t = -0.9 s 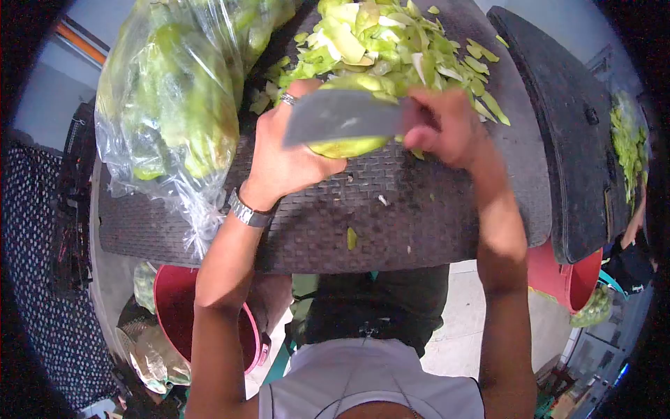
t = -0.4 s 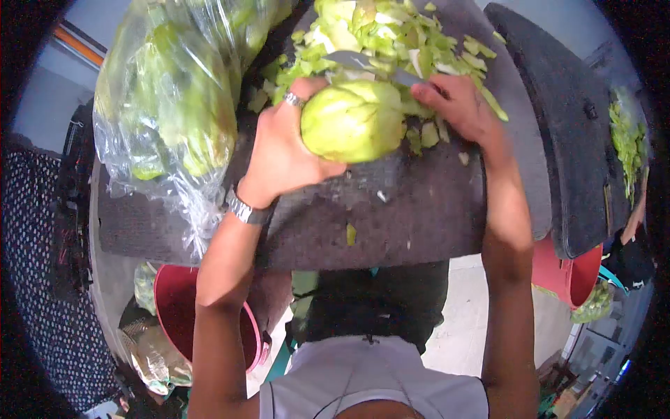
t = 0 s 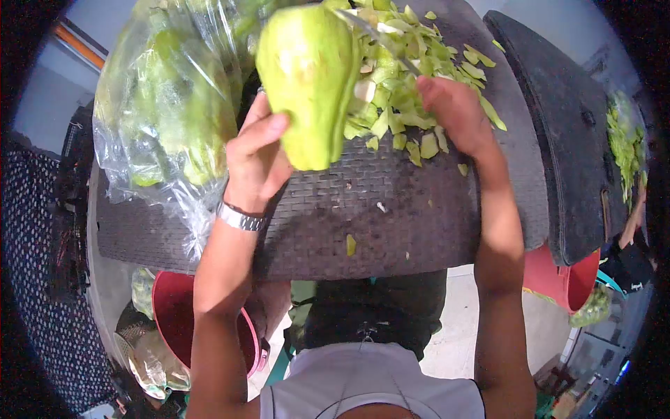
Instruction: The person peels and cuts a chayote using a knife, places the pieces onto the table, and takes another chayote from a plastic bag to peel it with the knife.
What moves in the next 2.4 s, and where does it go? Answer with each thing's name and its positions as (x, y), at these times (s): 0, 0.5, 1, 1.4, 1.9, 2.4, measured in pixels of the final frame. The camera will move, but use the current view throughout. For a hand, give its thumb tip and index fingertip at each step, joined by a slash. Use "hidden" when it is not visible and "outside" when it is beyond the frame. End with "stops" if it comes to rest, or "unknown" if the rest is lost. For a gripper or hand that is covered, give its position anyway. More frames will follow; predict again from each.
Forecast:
green chayote: (309, 82) (321, 120) (334, 119) (342, 114) (344, 114) (351, 125)
large knife with red handle: (400, 58) (437, 80) (342, 116) (336, 150) (339, 130) (400, 72)
left hand: (283, 113)/(311, 73) (316, 141)/(348, 111) (352, 161)/(325, 92) (361, 166)/(314, 94) (359, 165)/(338, 108) (365, 177)/(345, 105)
right hand: (414, 82)/(433, 108) (453, 52)/(433, 110) (369, 150)/(413, 130) (353, 175)/(398, 144) (369, 151)/(409, 124) (407, 93)/(435, 102)

